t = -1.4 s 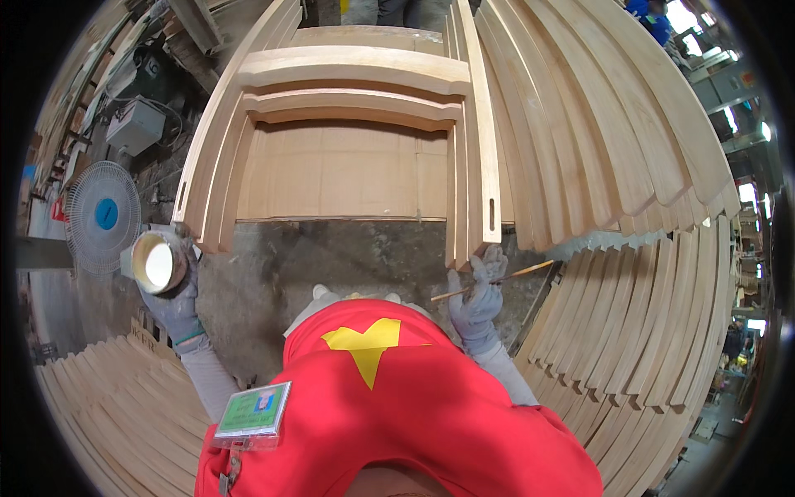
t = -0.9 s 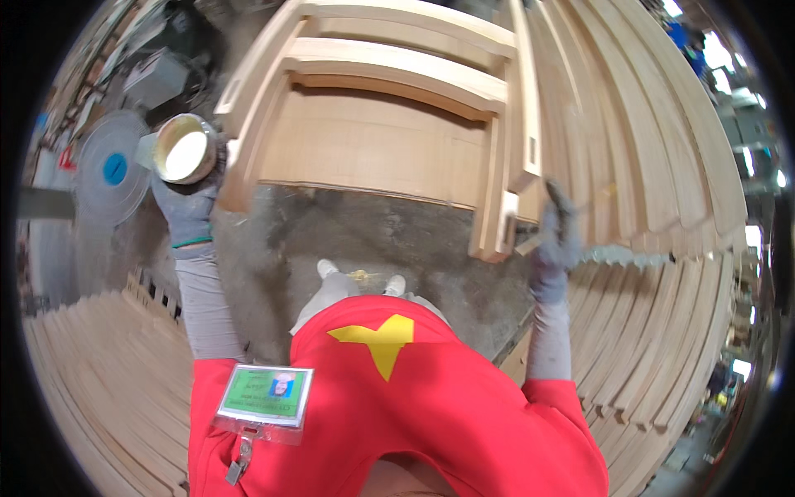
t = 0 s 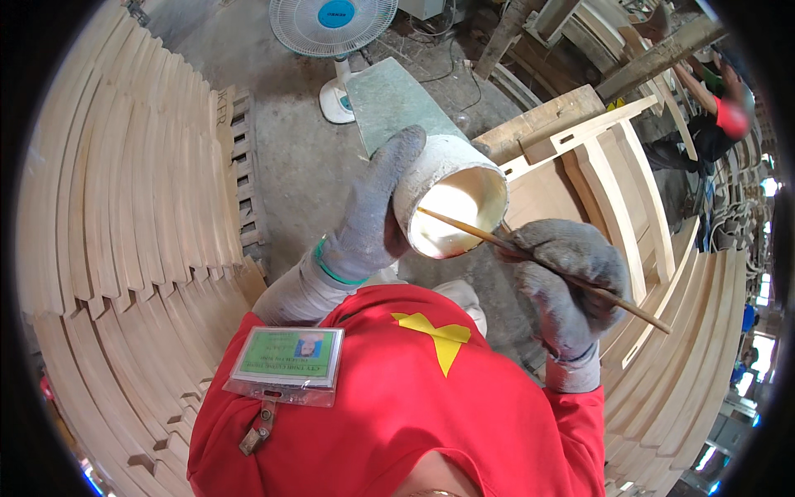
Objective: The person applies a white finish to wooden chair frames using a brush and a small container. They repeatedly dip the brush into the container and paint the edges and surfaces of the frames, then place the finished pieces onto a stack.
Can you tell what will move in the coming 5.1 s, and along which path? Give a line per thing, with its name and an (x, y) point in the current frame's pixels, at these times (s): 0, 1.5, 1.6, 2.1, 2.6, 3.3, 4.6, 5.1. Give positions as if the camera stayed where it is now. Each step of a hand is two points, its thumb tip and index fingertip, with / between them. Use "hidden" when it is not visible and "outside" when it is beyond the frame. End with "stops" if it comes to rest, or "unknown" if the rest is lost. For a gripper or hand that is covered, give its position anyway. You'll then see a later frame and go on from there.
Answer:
small round container of white liquid with a flat gray-green blade: (450, 199) (393, 164) (374, 169) (362, 176) (357, 176) (351, 182) (336, 177) (329, 174)
thin wooden brush: (544, 265) (571, 167) (556, 163) (553, 160) (550, 159) (525, 175) (537, 168) (538, 168)
left hand: (401, 141)/(449, 141) (430, 178)/(395, 134) (413, 183)/(377, 142) (399, 189)/(356, 154) (397, 186)/(351, 152) (389, 191)/(343, 157) (382, 186)/(335, 151) (364, 182)/(327, 143)
right hand: (521, 276)/(535, 252) (568, 161)/(563, 157) (547, 159)/(544, 157) (546, 155)/(543, 155) (538, 155)/(536, 156) (505, 181)/(509, 174) (522, 173)/(519, 168) (520, 174)/(521, 168)

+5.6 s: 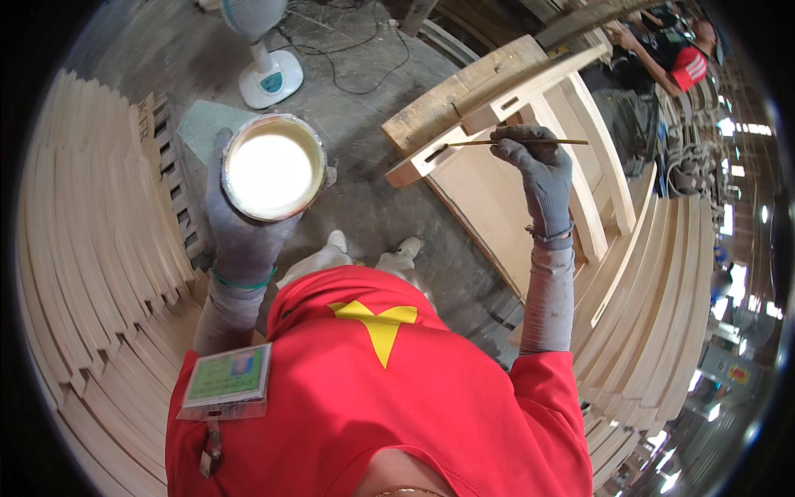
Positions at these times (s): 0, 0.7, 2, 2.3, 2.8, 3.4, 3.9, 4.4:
small round container of white liquid with a flat gray-green blade: (273, 168) (550, 261) (590, 280) (566, 245) (558, 229) (558, 219) (568, 221) (569, 223)
thin wooden brush: (515, 142) (594, 333) (590, 384) (565, 391) (561, 383) (576, 374) (569, 377) (561, 374)
left hand: (317, 186)/(272, 127) (556, 197)/(570, 206) (604, 272)/(601, 262) (575, 246)/(575, 219) (550, 247)/(570, 219) (555, 232)/(574, 209) (562, 243)/(580, 212) (564, 251)/(581, 216)
right hand: (508, 143)/(508, 131) (583, 342)/(597, 328) (590, 385)/(593, 384) (566, 379)/(562, 383) (562, 371)/(558, 375) (577, 362)/(574, 366) (570, 364)/(567, 368) (561, 360)/(556, 364)

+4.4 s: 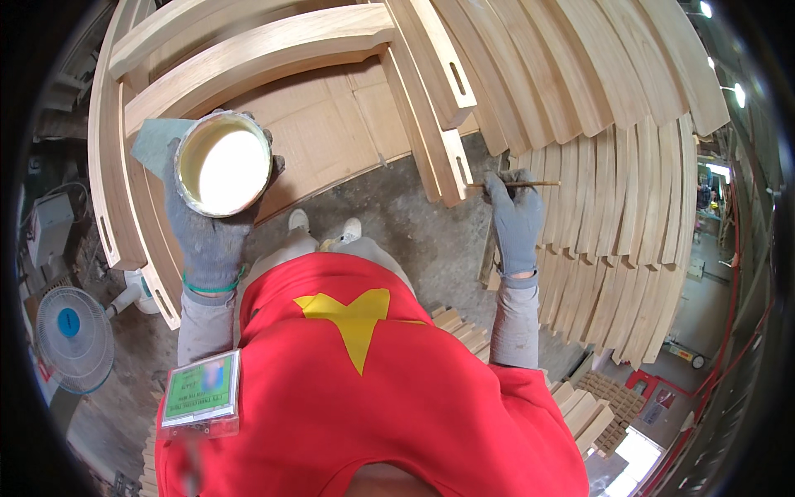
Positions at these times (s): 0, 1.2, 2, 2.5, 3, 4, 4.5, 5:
small round container of white liquid with a flat gray-green blade: (224, 164) (281, 202) (426, 277) (439, 286) (371, 246) (334, 198) (277, 208) (286, 230)
thin wooden brush: (513, 184) (496, 167) (556, 300) (547, 288) (618, 204) (586, 92) (592, 96) (592, 99)
left hand: (273, 171)/(225, 125) (313, 205)/(266, 157) (426, 289)/(392, 228) (452, 302)/(430, 241) (405, 260)/(385, 205) (305, 187)/(341, 158) (246, 200)/(278, 165) (271, 234)/(305, 190)
right hand: (491, 175)/(495, 178) (481, 174)/(485, 169) (524, 306)/(548, 291) (527, 298)/(537, 300) (639, 182)/(639, 160) (559, 71)/(575, 63) (569, 77)/(583, 70) (572, 79)/(583, 72)

